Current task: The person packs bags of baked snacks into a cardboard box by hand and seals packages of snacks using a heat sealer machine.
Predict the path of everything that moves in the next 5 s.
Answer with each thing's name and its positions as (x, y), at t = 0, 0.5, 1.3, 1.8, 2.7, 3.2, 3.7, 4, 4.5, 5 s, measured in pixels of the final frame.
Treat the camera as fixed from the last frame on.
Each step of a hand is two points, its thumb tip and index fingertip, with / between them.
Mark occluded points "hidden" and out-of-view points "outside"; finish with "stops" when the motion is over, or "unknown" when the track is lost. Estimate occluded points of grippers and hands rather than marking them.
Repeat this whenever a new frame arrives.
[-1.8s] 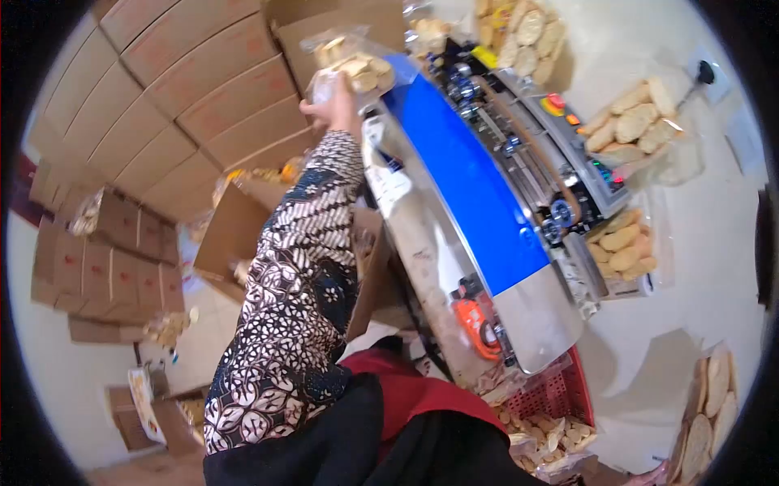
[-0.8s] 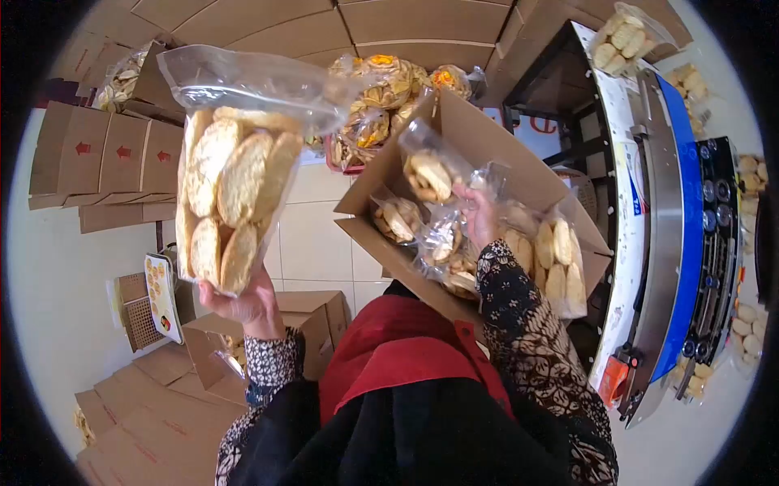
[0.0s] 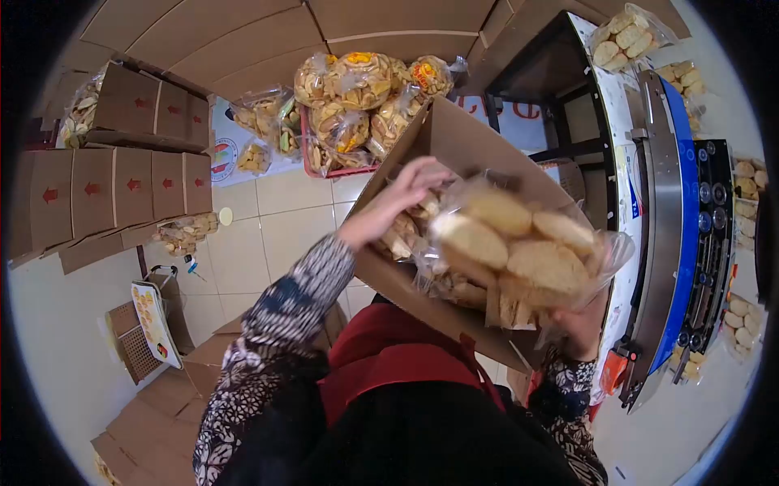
clear bag of toasted bread slices: (517, 249) (433, 165) (430, 165) (457, 166) (468, 277) (616, 294) (603, 426) (623, 427) (637, 397) (612, 420)
clear bag of toasted bread slices: (565, 270) (565, 270) (565, 270) (565, 270) (522, 271) (590, 449) outside outside (607, 419) (611, 389)
left hand: (429, 210)/(437, 169) (419, 212)/(430, 206) (432, 209)/(434, 206) (445, 203)/(453, 194) (463, 304)/(426, 259) (526, 398)/(529, 343) (593, 424)/(606, 387) (616, 437)/(626, 408) (619, 423)/(628, 392) (606, 433)/(616, 403)
right hand: (554, 310)/(589, 233) (448, 209)/(441, 163) (441, 169)/(416, 149) (466, 173)/(465, 147) (512, 290)/(549, 263) (553, 462)/(604, 461) outside outside (606, 428)/(603, 426) (610, 396)/(606, 384)

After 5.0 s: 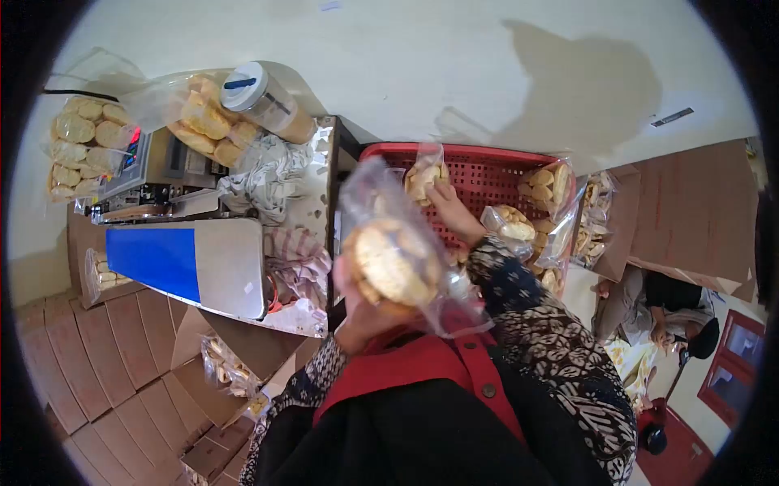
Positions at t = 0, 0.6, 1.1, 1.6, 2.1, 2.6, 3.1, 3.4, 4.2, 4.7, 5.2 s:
clear bag of toasted bread slices: (392, 261) (458, 233) (467, 245) (460, 238) (445, 243) (445, 243) hidden hidden hidden hidden hidden
clear bag of toasted bread slices: (509, 227) (509, 227) (509, 227) (509, 227) (511, 230) (521, 256) (462, 306) (481, 315) (469, 352) (457, 343) (510, 335)
left hand: (401, 298)/(365, 244) (436, 264)/(436, 210) (443, 303)/(440, 265) (434, 297)/(434, 266) (425, 305)/(423, 278) (466, 303)/(457, 226) (429, 339)/(445, 230) (454, 344)/(382, 280) (485, 376)/(481, 379) (492, 321)/(476, 328) (454, 429)/(385, 455)
right hand: (433, 186)/(425, 184) (490, 239)/(484, 227) (506, 268)/(498, 253) (475, 246)/(466, 238) (513, 250)/(526, 240) (570, 269)/(567, 257) (556, 326)/(600, 268) (574, 304)/(575, 293) (514, 343)/(525, 339) (518, 339)/(526, 336) (626, 360)/(627, 349)

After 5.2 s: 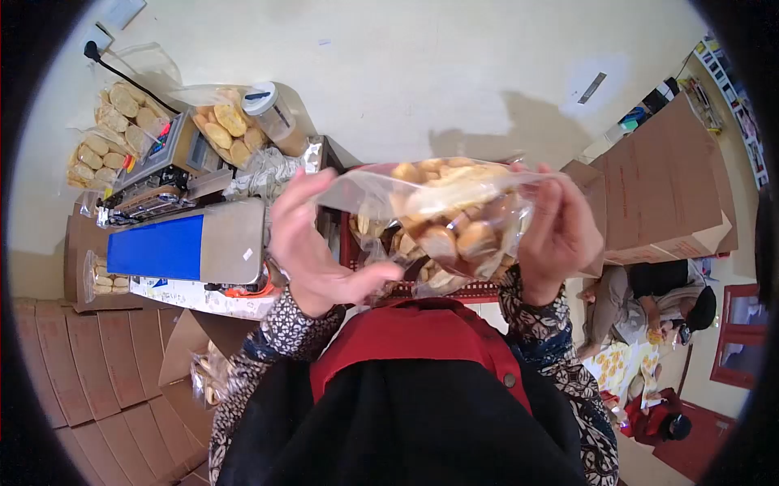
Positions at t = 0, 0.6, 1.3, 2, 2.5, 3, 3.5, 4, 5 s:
clear bag of toasted bread slices: (453, 216) (435, 239) (420, 251) (434, 240) (441, 244) (447, 235) (438, 243) (394, 234) (383, 228)
left hand: (411, 261)/(342, 193) (337, 187)/(349, 193) (324, 200)/(340, 196) (356, 212)/(359, 203) (386, 225)/(375, 200) (433, 255)/(409, 187) (423, 237)/(402, 190) (357, 170)/(430, 156) (309, 233)/(354, 194)
right hand: (539, 179)/(535, 171) (531, 207)/(524, 194) (518, 198)/(508, 193) (538, 189)/(527, 186) (544, 188)/(533, 186) (549, 197)/(539, 192) (539, 210)/(527, 193) (459, 256)/(445, 183) (582, 200)/(465, 191)

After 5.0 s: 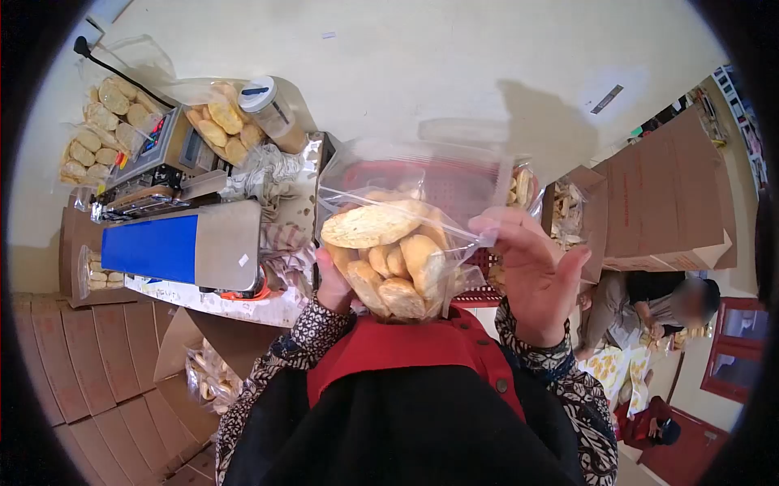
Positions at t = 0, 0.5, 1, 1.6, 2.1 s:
clear bag of toasted bread slices: (389, 253) (396, 269) (369, 280) (178, 257) (192, 273)
right hand: (605, 244)/(482, 222) (593, 239)/(495, 229) (522, 234)/(459, 217) (221, 160)/(216, 148) (228, 201)/(228, 195)

